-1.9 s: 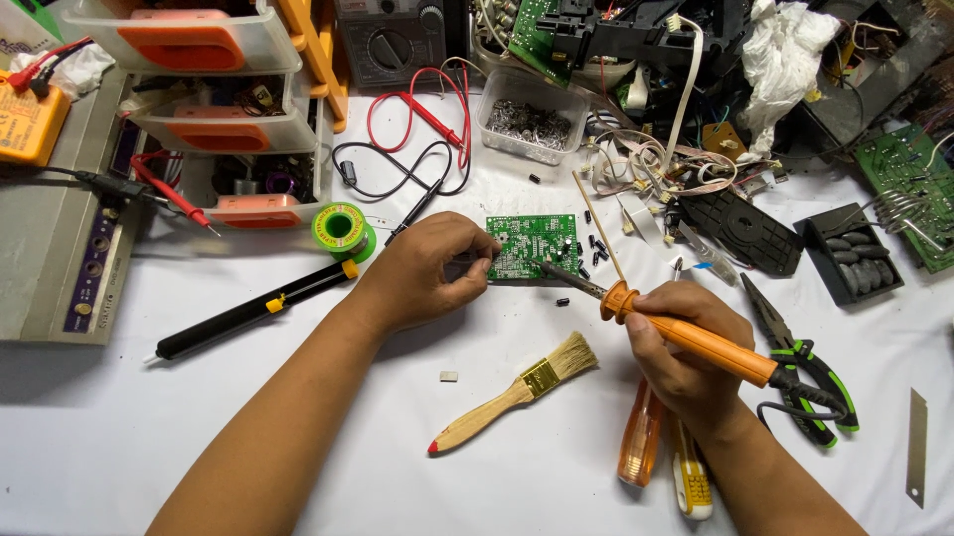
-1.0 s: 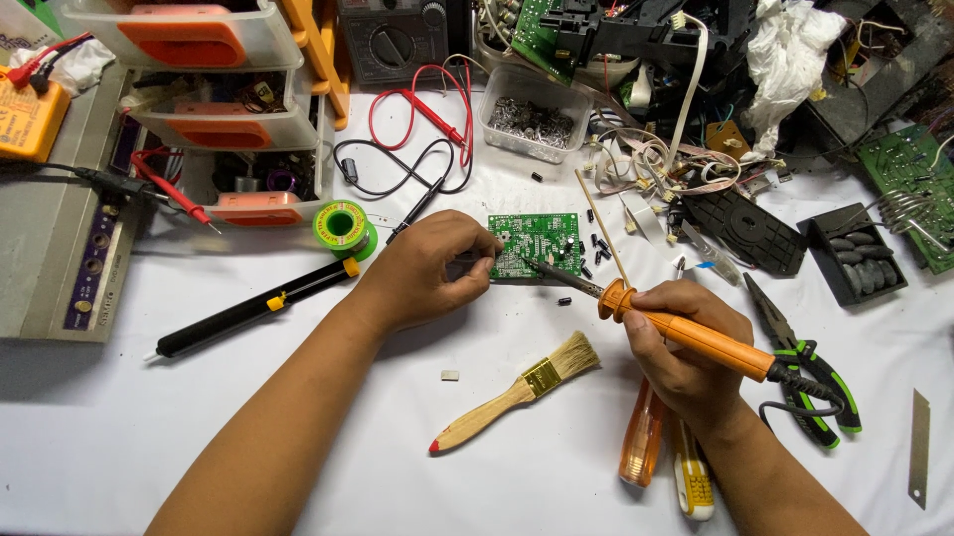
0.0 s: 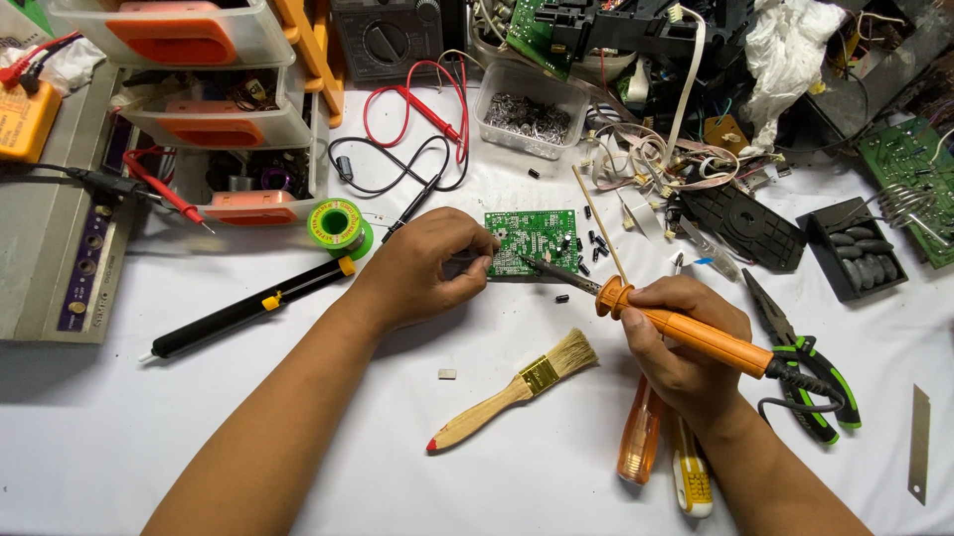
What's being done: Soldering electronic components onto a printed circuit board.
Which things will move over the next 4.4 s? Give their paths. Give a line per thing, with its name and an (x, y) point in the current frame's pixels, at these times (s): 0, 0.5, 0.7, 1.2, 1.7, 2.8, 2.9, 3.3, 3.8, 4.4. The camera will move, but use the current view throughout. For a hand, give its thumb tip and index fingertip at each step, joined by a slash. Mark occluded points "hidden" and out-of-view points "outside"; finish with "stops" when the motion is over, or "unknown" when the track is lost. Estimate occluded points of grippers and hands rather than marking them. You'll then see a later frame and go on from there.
orange soldering iron: (675, 328) (676, 328) (676, 328) (681, 328) (683, 327) (680, 323) (680, 324) (679, 324) (680, 326) (711, 330)
left hand: (490, 257)/(490, 257) (486, 255)/(489, 256) (487, 256)/(489, 256) (491, 256)/(490, 256) (490, 256)/(490, 254) (490, 256)/(492, 256) (490, 256)/(492, 256) (493, 253)/(493, 254) (488, 252)/(490, 254) (452, 211)/(457, 208)
right hand: (629, 305)/(634, 297) (628, 305)/(631, 298) (628, 305)/(633, 301) (638, 306)/(643, 301) (639, 304)/(644, 296) (639, 305)/(641, 294) (636, 304)/(639, 295) (637, 303)/(639, 296) (635, 303)/(640, 296) (671, 303)/(677, 301)

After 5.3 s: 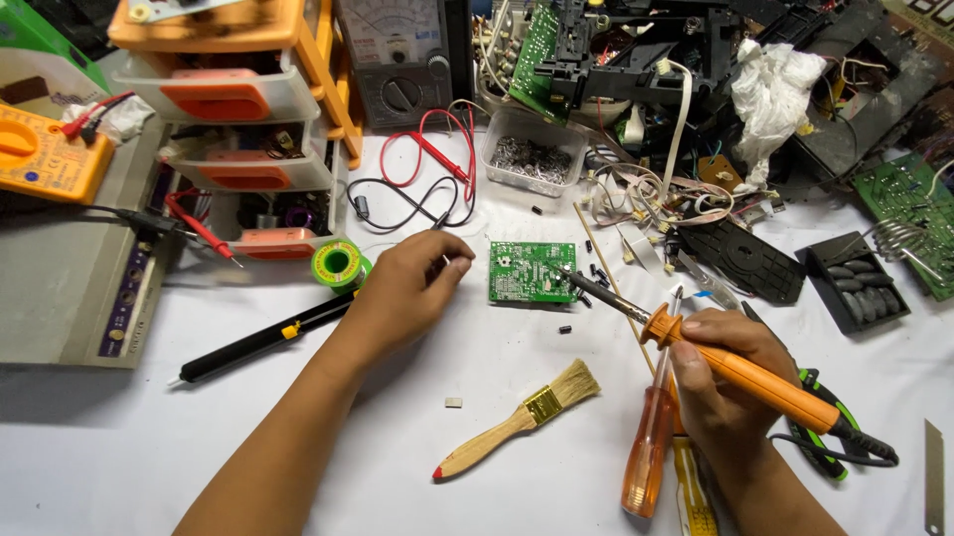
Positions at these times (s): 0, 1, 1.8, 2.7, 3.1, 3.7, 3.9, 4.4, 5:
orange soldering iron: (727, 365) (725, 359) (719, 361) (714, 358) (703, 357) (683, 357) (676, 357) (670, 358) (667, 357)
small black capacitor: hidden (471, 257) (490, 267) (516, 264) (516, 263) hidden hidden hidden hidden
left hand: (462, 265)/(470, 259) (462, 252)/(472, 250) (480, 270)/(492, 263) (512, 273)/(520, 252) stops
right hand: (687, 341)/(692, 330) (685, 339)/(694, 331) (678, 341)/(686, 327) (677, 339)/(685, 328) (665, 338)/(669, 327) (642, 338)/(645, 328) (636, 338)/(639, 329) (627, 336)/(633, 328) (623, 336)/(631, 328)

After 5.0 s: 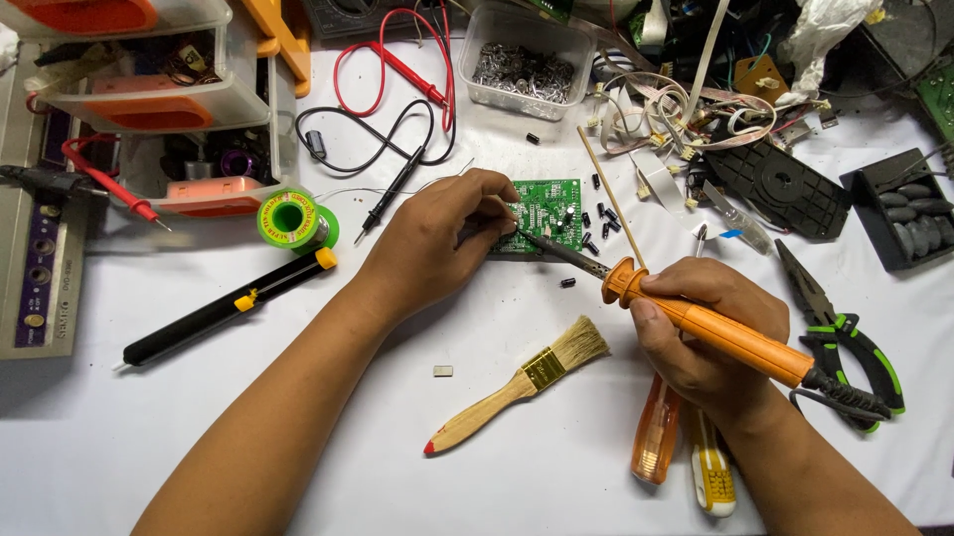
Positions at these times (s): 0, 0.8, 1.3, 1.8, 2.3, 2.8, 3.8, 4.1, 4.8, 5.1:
orange soldering iron: (693, 320) (694, 321) (695, 321) (694, 320) (694, 320) (714, 320) (724, 324) (723, 322) (738, 322) (755, 323)
left hand: (506, 228)/(508, 203) (510, 229)/(510, 202) (514, 230)/(513, 203) (509, 230)/(515, 206) (516, 226)/(518, 207) (513, 228)/(518, 208) (511, 232)/(514, 211) (514, 231)/(516, 212) (504, 255)/(507, 212) (511, 254)/(505, 206)
right hand: (640, 295)/(649, 285) (641, 295)/(649, 285) (642, 296)/(649, 284) (642, 297)/(650, 281) (643, 295)/(650, 283) (662, 295)/(668, 280) (671, 293)/(681, 281) (671, 293)/(677, 281) (690, 292)/(699, 277) (709, 289)/(723, 279)

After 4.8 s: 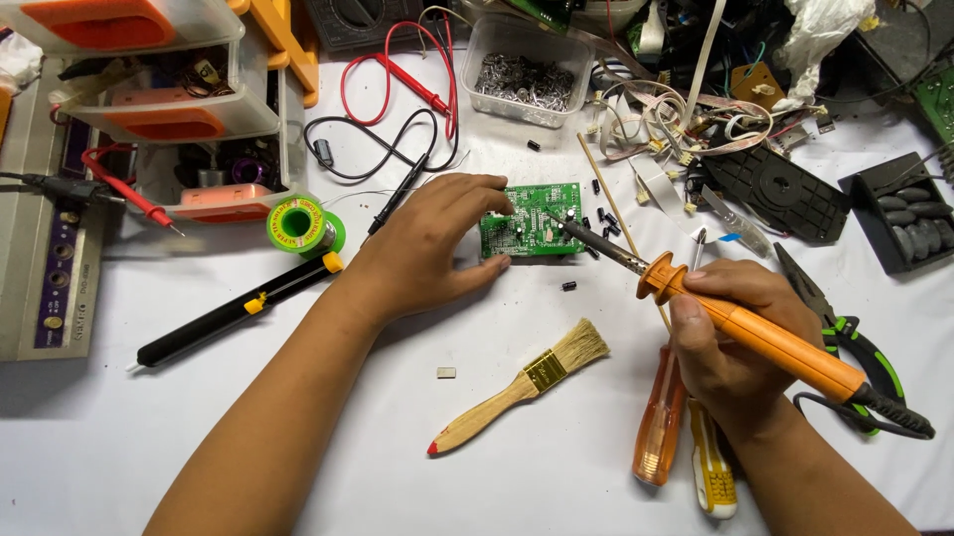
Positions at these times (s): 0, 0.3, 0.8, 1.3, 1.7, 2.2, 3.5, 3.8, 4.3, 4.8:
orange soldering iron: (735, 323) (752, 324) (769, 326) (777, 323) (777, 325) (761, 316) (798, 340) (791, 343) (753, 353) (773, 347)
small green circuit board: (531, 220) (529, 216) (526, 215) (529, 217) (511, 217) (511, 216) (525, 212) (525, 213) (527, 224) (526, 222)
left hand: (505, 259)/(508, 217) (511, 257)/(506, 210) (509, 247)/(503, 207) (531, 261)/(504, 209) (533, 270)/(491, 228) (535, 266)/(489, 227) (511, 241)/(484, 202) (511, 243)/(484, 203) (525, 264)/(496, 213) (536, 275)/(500, 230)
right hand: (687, 294)/(696, 279) (706, 291)/(720, 281) (722, 294)/(739, 282) (733, 293)/(748, 279) (735, 296)/(749, 281) (713, 295)/(722, 280) (753, 320)/(765, 303) (745, 320)/(751, 304) (705, 335)/(713, 314) (725, 319)/(739, 303)

